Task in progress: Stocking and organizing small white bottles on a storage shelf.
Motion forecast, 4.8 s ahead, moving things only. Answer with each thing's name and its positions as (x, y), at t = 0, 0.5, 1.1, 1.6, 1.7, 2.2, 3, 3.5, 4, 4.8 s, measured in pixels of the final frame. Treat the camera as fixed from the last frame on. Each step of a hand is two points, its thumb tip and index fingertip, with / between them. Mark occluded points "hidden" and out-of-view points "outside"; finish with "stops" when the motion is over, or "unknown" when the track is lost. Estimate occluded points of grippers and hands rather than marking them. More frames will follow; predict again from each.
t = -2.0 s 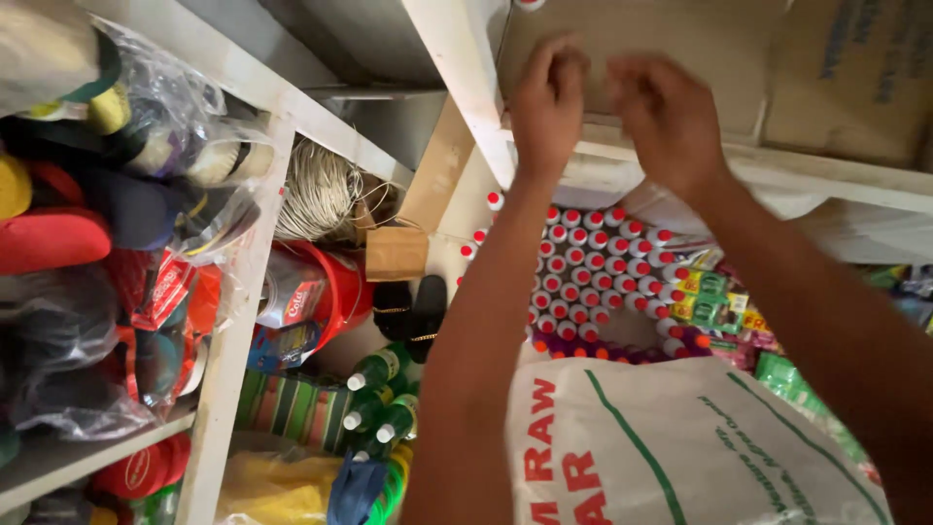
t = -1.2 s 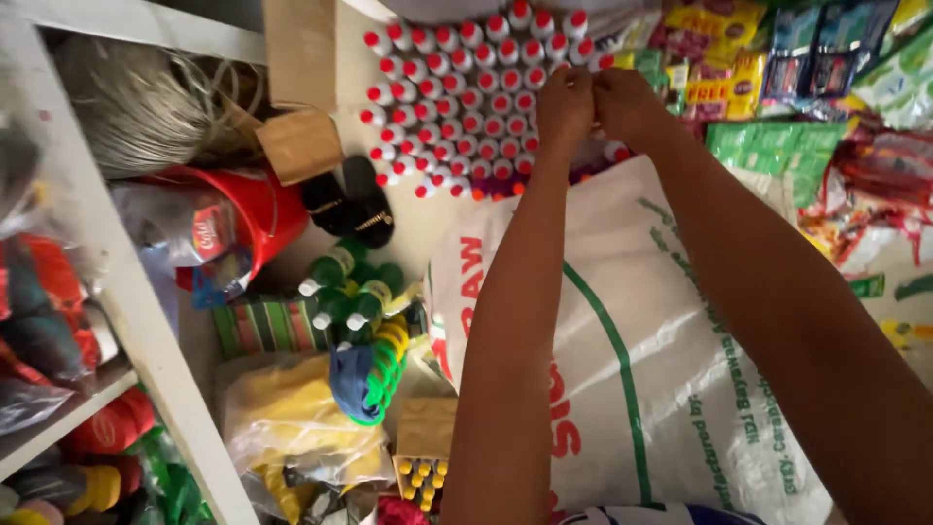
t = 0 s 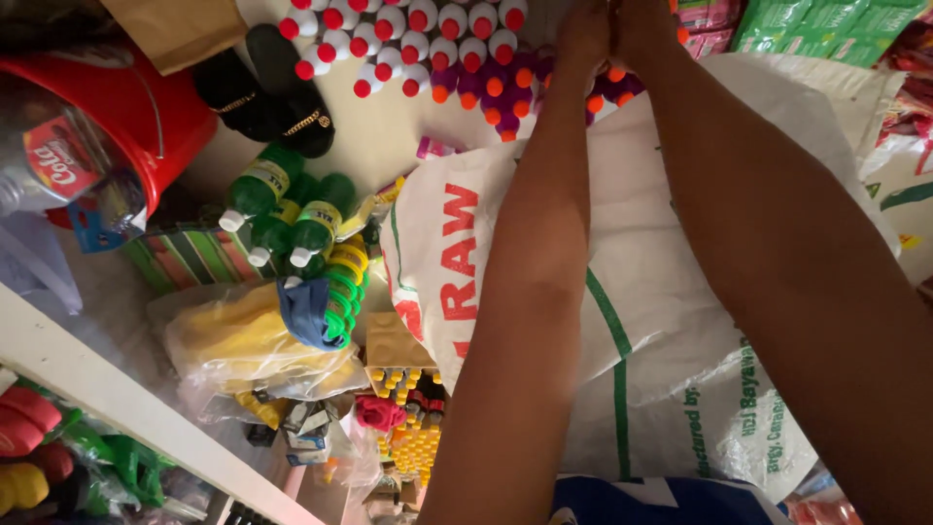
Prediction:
small white bottle with red cap: hidden hidden (604, 188) (689, 273) (685, 245) (667, 217) (666, 205) (666, 210) (667, 214) (669, 200)
left hand: (609, 14)/(606, 15) (583, 3)/(571, 17) (622, 117)/(594, 156) (617, 246)/(626, 216) (616, 235)/(624, 188) (639, 240)/(615, 177) (644, 242)/(612, 178) (641, 243)/(613, 183) (646, 249)/(615, 186) (644, 252)/(617, 173)
right hand: (615, 41)/(622, 38) (606, 39)/(621, 22) (607, 204)/(585, 123) (701, 345)/(679, 276) (698, 320)/(678, 253) (695, 262)/(687, 207) (689, 241)/(679, 186) (694, 254)/(685, 196) (693, 249)/(682, 191) (693, 246)/(685, 189)

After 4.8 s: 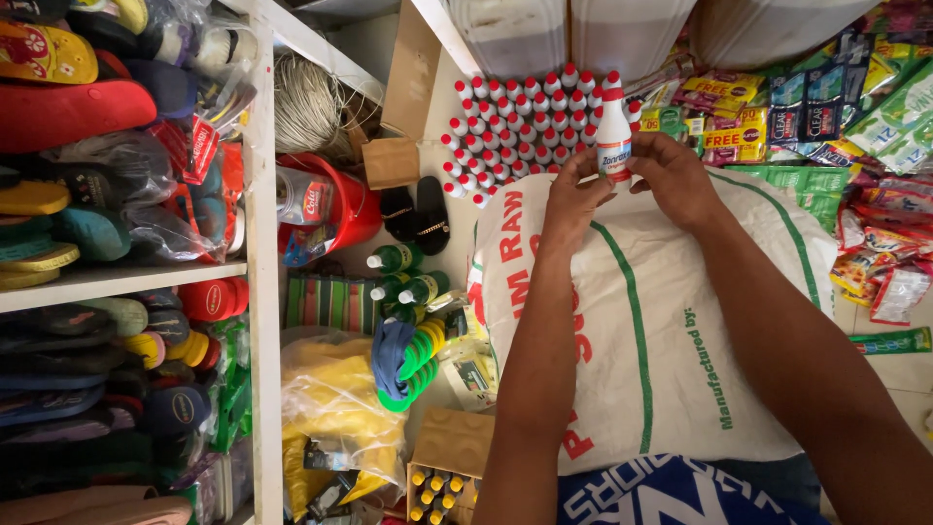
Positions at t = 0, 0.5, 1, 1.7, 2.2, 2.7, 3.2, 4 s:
small white bottle with red cap: (614, 136) (613, 137) (586, 104) outside outside outside outside outside
left hand: (615, 183)/(598, 149) (615, 182)/(598, 150) (592, 142)/(581, 127) outside outside outside outside outside
right hand: (632, 162)/(624, 140) (631, 167)/(626, 141) (615, 138)/(603, 111) outside outside outside outside outside

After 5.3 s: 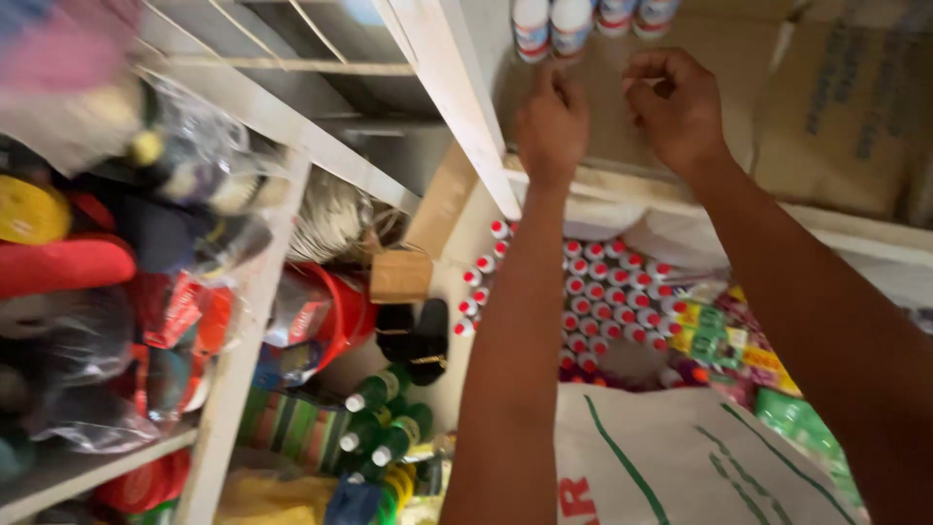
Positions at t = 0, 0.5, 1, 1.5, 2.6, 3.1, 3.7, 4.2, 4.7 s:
small white bottle with red cap: hidden hidden hidden hidden hidden hidden (682, 328) (698, 380) (704, 364)
left hand: (569, 88)/(564, 70) (629, 228)/(636, 211) (675, 332)/(672, 314) (653, 337)/(649, 334) (656, 331)/(652, 335) (664, 339)/(656, 345) (687, 319)/(674, 327) (734, 374)/(702, 360) (676, 388)/(676, 371)
right hand: (630, 95)/(633, 75) (739, 287)/(737, 273) (708, 369)/(700, 365) (669, 342)/(661, 335) unknown

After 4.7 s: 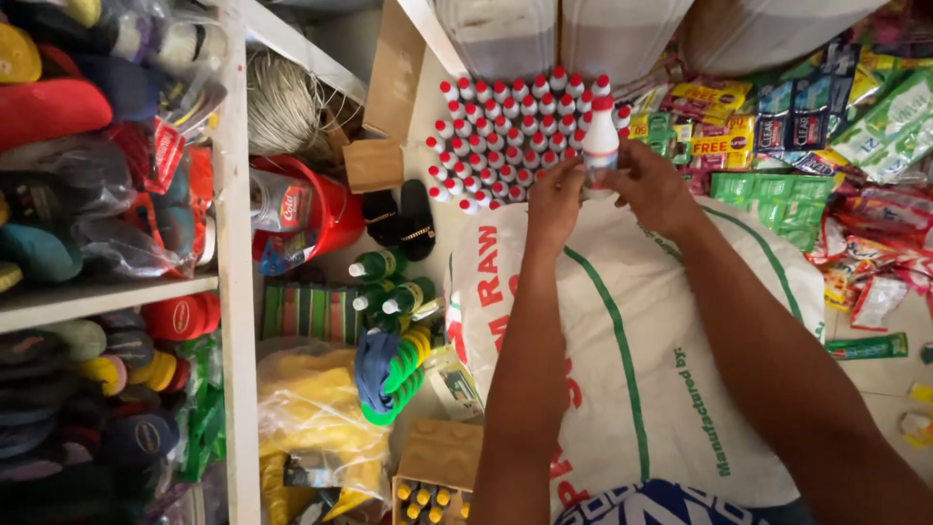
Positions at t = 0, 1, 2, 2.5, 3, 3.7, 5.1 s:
small white bottle with red cap: (601, 143) (598, 136) (593, 109) (542, 1) outside outside outside
left hand: (582, 170)/(585, 161) (585, 165)/(587, 149) (579, 144)/(577, 124) (534, 49)/(528, 24) outside outside outside
right hand: (602, 177)/(607, 151) (616, 168)/(604, 131) (609, 142)/(601, 107) (557, 53)/outside outside outside outside

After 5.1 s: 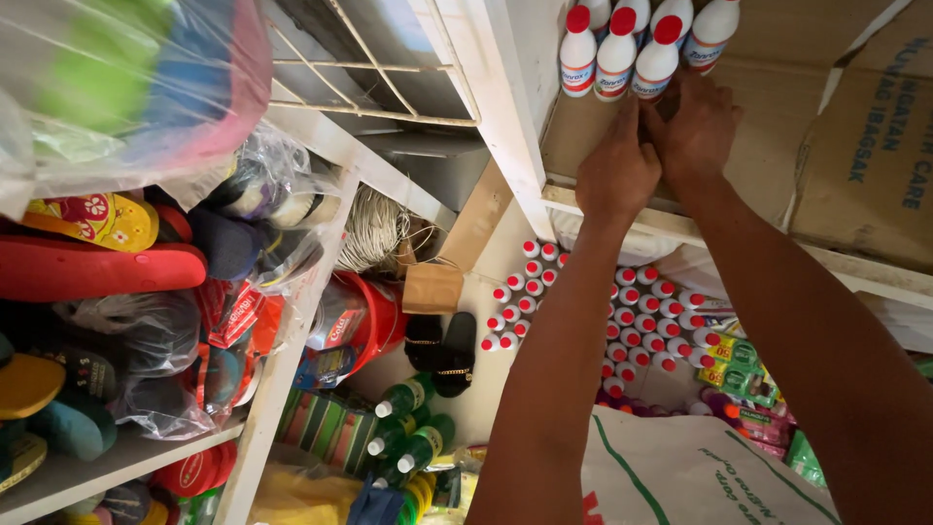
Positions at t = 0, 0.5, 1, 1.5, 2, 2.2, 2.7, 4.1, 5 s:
small white bottle with red cap: (700, 410) (700, 410) (700, 410) (700, 410) (700, 410) (700, 410) hidden (705, 410) (734, 505)
left hand: (640, 150)/(634, 94) (640, 152)/(634, 97) (644, 150)/(634, 93) (651, 143)/(638, 95) (726, 308)/(733, 302) (737, 363)/(739, 355) (712, 395)/(706, 397) (703, 406)/(691, 406) (758, 488)/(732, 459)
right hand: (643, 102)/(673, 72) (644, 99)/(674, 64) (643, 96)/(671, 64) (689, 133)/(691, 114) (726, 335)/(727, 311) (743, 380)/(741, 368) (719, 407)/(720, 402) (707, 418)/(703, 415) (718, 517)/(715, 465)

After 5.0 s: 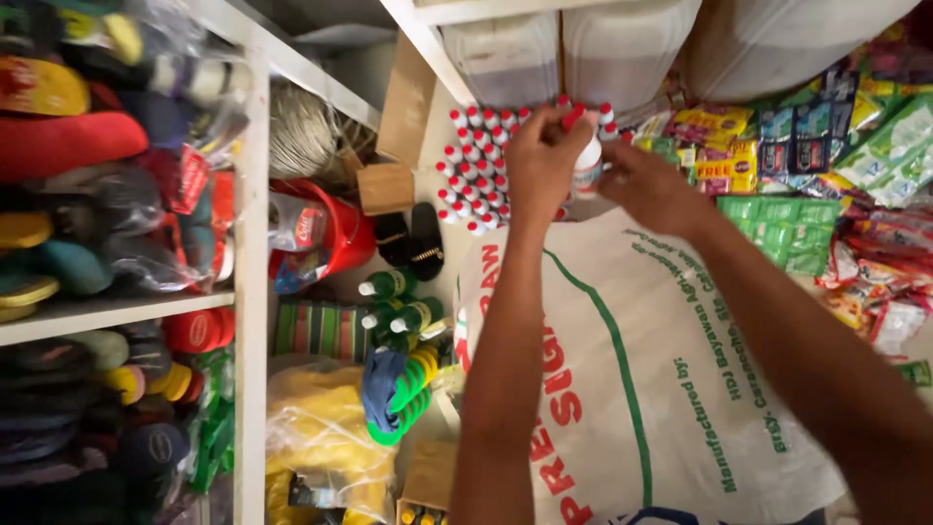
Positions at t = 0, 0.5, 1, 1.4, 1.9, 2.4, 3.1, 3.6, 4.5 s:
small white bottle with red cap: (585, 153) (595, 170) (591, 170) (586, 169) stops
left hand: (593, 127)/(578, 124) (582, 192)/(578, 179) stops
right hand: (597, 190)/(585, 153) (593, 204)/(599, 173) (596, 203)/(593, 168) stops

